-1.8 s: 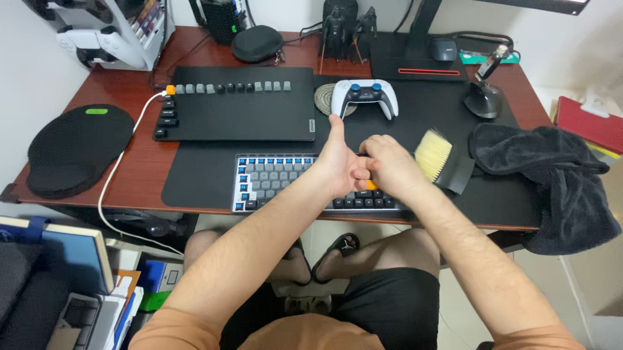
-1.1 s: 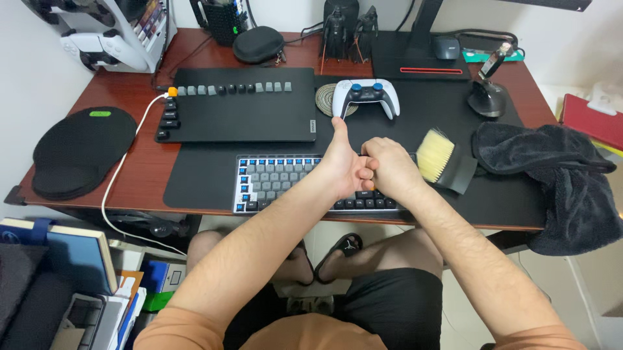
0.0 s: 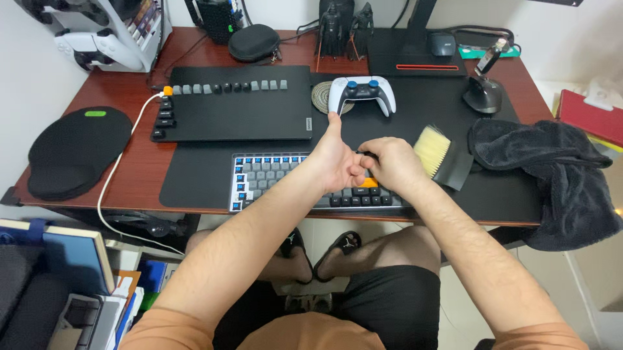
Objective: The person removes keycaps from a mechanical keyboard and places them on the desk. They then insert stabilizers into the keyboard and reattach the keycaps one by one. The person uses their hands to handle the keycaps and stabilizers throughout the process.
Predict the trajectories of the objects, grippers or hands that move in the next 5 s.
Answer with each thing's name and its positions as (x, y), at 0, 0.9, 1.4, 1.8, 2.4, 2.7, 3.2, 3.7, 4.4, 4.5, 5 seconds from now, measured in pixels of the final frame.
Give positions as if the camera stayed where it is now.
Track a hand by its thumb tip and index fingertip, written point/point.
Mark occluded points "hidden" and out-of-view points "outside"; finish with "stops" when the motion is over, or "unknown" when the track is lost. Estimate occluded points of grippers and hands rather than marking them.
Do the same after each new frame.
black keycap: hidden (360, 148) (326, 109) (302, 82) (296, 84) stops
left hand: (329, 109)/(375, 148) (327, 110)/(363, 150) (331, 132)/(337, 141) (302, 132)/(306, 137) (297, 130)/(303, 136) (297, 130)/(309, 139) (367, 146)/(365, 172) (386, 159)/(380, 168) (358, 116)/(382, 150) (355, 116)/(380, 151) (359, 141)/(361, 150)
right hand: (369, 159)/(362, 150) (362, 148)/(363, 143) (333, 145)/(331, 133) (306, 89)/(303, 79) (299, 89)/(297, 79) (313, 92)/(313, 79) (373, 160)/(372, 149) (371, 159)/(369, 153) (374, 166)/(373, 153) (375, 165)/(373, 151) (363, 151)/(360, 139)

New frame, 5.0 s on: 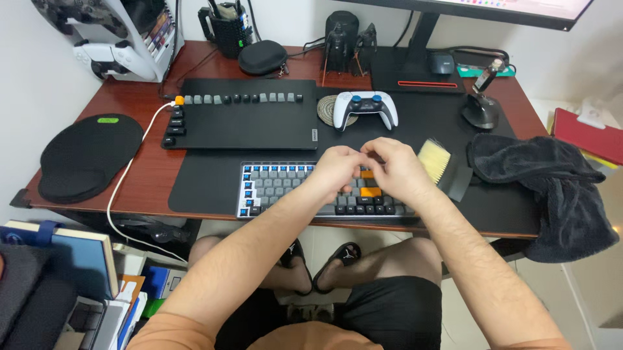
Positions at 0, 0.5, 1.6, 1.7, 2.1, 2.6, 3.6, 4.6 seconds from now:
black keycap: hidden (320, 111) (309, 95) stops
left hand: (363, 154)/(364, 162) (312, 115)/(318, 118) (302, 148)/(314, 149) (304, 148)/(315, 150) (305, 151)/(317, 153) (338, 161)/(344, 176) (388, 147)/(401, 161) (369, 127)/(399, 157)
right hand: (367, 163)/(365, 152) (321, 119)/(321, 109) (305, 101)/(306, 94) (305, 102)/(306, 95) (310, 102)/(307, 86) (365, 153)/(366, 143) (390, 173)/(384, 159) (388, 172)/(383, 161)

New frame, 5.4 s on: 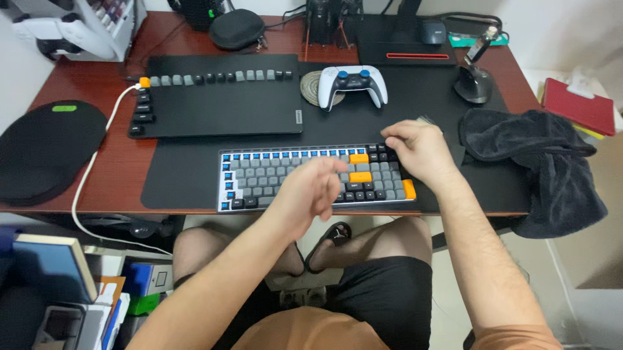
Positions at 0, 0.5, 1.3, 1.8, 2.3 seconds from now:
left hand: (327, 165)/(343, 170) (340, 194)/(349, 195) (217, 161)/(228, 169) (225, 154)/(234, 176) (219, 148)/(238, 161)
right hand: (388, 141)/(385, 135) (390, 136)/(379, 132) (237, 168)/(239, 155) (238, 163)/(238, 156) (240, 163)/(239, 157)

